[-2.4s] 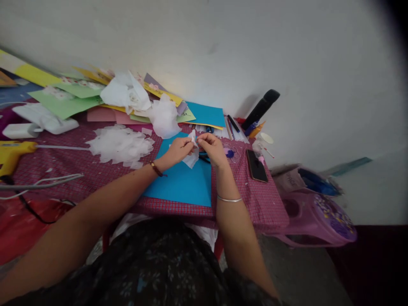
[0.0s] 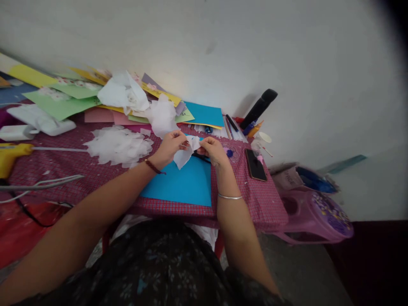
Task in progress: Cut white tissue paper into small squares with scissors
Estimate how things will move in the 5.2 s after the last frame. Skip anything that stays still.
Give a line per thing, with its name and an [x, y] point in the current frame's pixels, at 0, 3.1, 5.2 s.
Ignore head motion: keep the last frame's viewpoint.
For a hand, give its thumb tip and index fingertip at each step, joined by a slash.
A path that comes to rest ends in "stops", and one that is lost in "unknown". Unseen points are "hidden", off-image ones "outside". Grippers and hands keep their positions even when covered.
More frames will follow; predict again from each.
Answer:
white tissue paper sheet with small holes: [187, 150] [198, 134] hidden
white tissue paper sheet: hidden [225, 132] [214, 119]
left hand: [187, 139]/[185, 140] [177, 127]/[174, 132] unknown
right hand: [197, 141]/[202, 144] [220, 132]/[222, 130] [220, 113]/[220, 111]

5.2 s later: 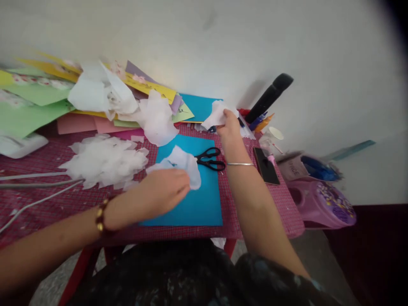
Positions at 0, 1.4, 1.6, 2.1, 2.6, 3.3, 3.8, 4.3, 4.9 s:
white tissue paper sheet with small holes: hidden [170, 186] [171, 187] [173, 201] [175, 202] [175, 202] [175, 202] [171, 199] [168, 210]
white tissue paper sheet: [217, 115] [189, 123] stops
black-handled scissors: [204, 159] hidden [234, 191] [229, 215] [220, 212] [222, 212] [222, 211] [217, 207] [214, 214]

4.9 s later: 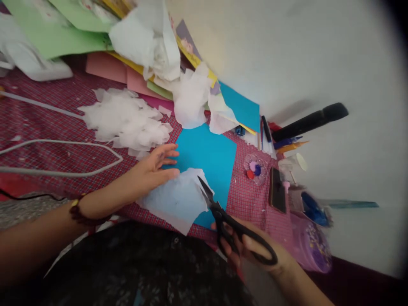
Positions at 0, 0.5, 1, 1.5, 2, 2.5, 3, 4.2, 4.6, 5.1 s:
white tissue paper sheet with small holes: [178, 199] [184, 209] [186, 203] [186, 203] [186, 202] [187, 201] [180, 201] [186, 188] [168, 179] [164, 187]
black-handled scissors: [226, 223] [239, 249] [229, 251] [223, 245] [221, 244] [219, 237] [214, 222] [225, 204] [231, 223] [228, 222]
left hand: [180, 169]/[178, 148] [170, 181]/[176, 191] [191, 200]/[184, 194] [187, 206]/[183, 202] [191, 204]/[185, 198] [191, 206]/[184, 203] [183, 196]/[182, 194] [186, 189]/[185, 185] [169, 172]/[170, 169] [161, 175]/[169, 172]
right hand: [246, 240]/[217, 230] [268, 292]/[222, 250] [244, 297]/[213, 243] [220, 275]/[205, 233] [215, 269]/[207, 231] [212, 266]/[210, 222] [206, 243]/[205, 207] [219, 223]/[214, 191] [229, 250]/[223, 207] [224, 246]/[217, 208]

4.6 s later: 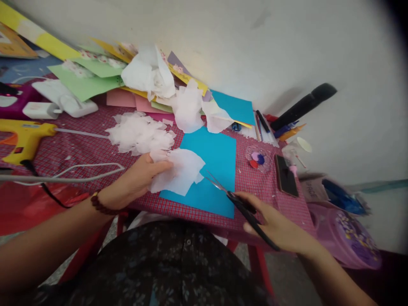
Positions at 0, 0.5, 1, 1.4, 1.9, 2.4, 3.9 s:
white tissue paper sheet with small holes: [178, 171] [175, 174] [179, 177] [182, 178] [181, 176] [183, 185] [185, 190]
black-handled scissors: [239, 204] [235, 202] [231, 205] [231, 204] [228, 204] [225, 209] [217, 207]
left hand: [178, 165]/[178, 163] [172, 166]/[177, 164] [177, 174]/[178, 166] [180, 174]/[178, 167] [180, 175]/[179, 167] [184, 186]/[187, 177] [187, 194]/[191, 196]
right hand: [240, 226]/[231, 193] [233, 220]/[224, 193] [232, 227]/[219, 199] [231, 228]/[218, 200] [230, 225]/[221, 207] [225, 232]/[216, 205] [214, 226]/[209, 202]

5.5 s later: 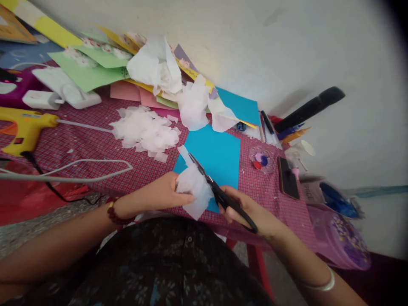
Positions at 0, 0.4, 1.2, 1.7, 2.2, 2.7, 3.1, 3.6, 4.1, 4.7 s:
white tissue paper sheet with small holes: [194, 190] [164, 165] [176, 169] [179, 171] [180, 171] [183, 177] [186, 182] [187, 182] [189, 185] [193, 188]
black-handled scissors: [221, 196] [237, 212] [226, 208] [225, 206] [224, 203] [221, 206] stops
left hand: [195, 200]/[193, 200] [162, 165]/[165, 165] [174, 172]/[175, 170] [176, 172]/[175, 173] [178, 172]/[178, 172] [182, 179]/[185, 178] [186, 183]/[191, 180] [187, 184]/[190, 179] [187, 181]/[190, 181] [192, 185]/[191, 188]
right hand: [226, 213]/[215, 202] [235, 235]/[223, 198] [223, 230]/[214, 201] [224, 227]/[215, 203] [222, 221]/[216, 205] [219, 225]/[212, 202] [218, 223]/[210, 202] [217, 220]/[213, 206] [216, 228]/[208, 203] [220, 224]/[211, 208]

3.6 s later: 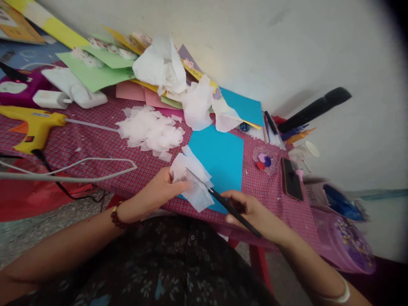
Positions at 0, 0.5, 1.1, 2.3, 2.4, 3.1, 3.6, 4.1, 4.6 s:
white tissue paper sheet with small holes: [191, 181] [193, 184] [197, 187] [177, 167] [178, 167] [181, 168] [185, 171] [182, 169] [185, 173]
left hand: [191, 183]/[194, 178] [192, 181]/[195, 180] [197, 184]/[195, 187] [178, 166]/[176, 165] [180, 167]/[178, 165] [184, 173]/[181, 161] [190, 180]/[189, 170] [185, 178]/[184, 176] [189, 181]/[187, 181]
right hand: [222, 220]/[217, 206] [220, 227]/[212, 203] [225, 223]/[215, 207] [224, 223]/[212, 197] [223, 221]/[211, 197] [220, 221]/[213, 201] [221, 217]/[213, 197] [225, 224]/[214, 201] [221, 223]/[212, 202]

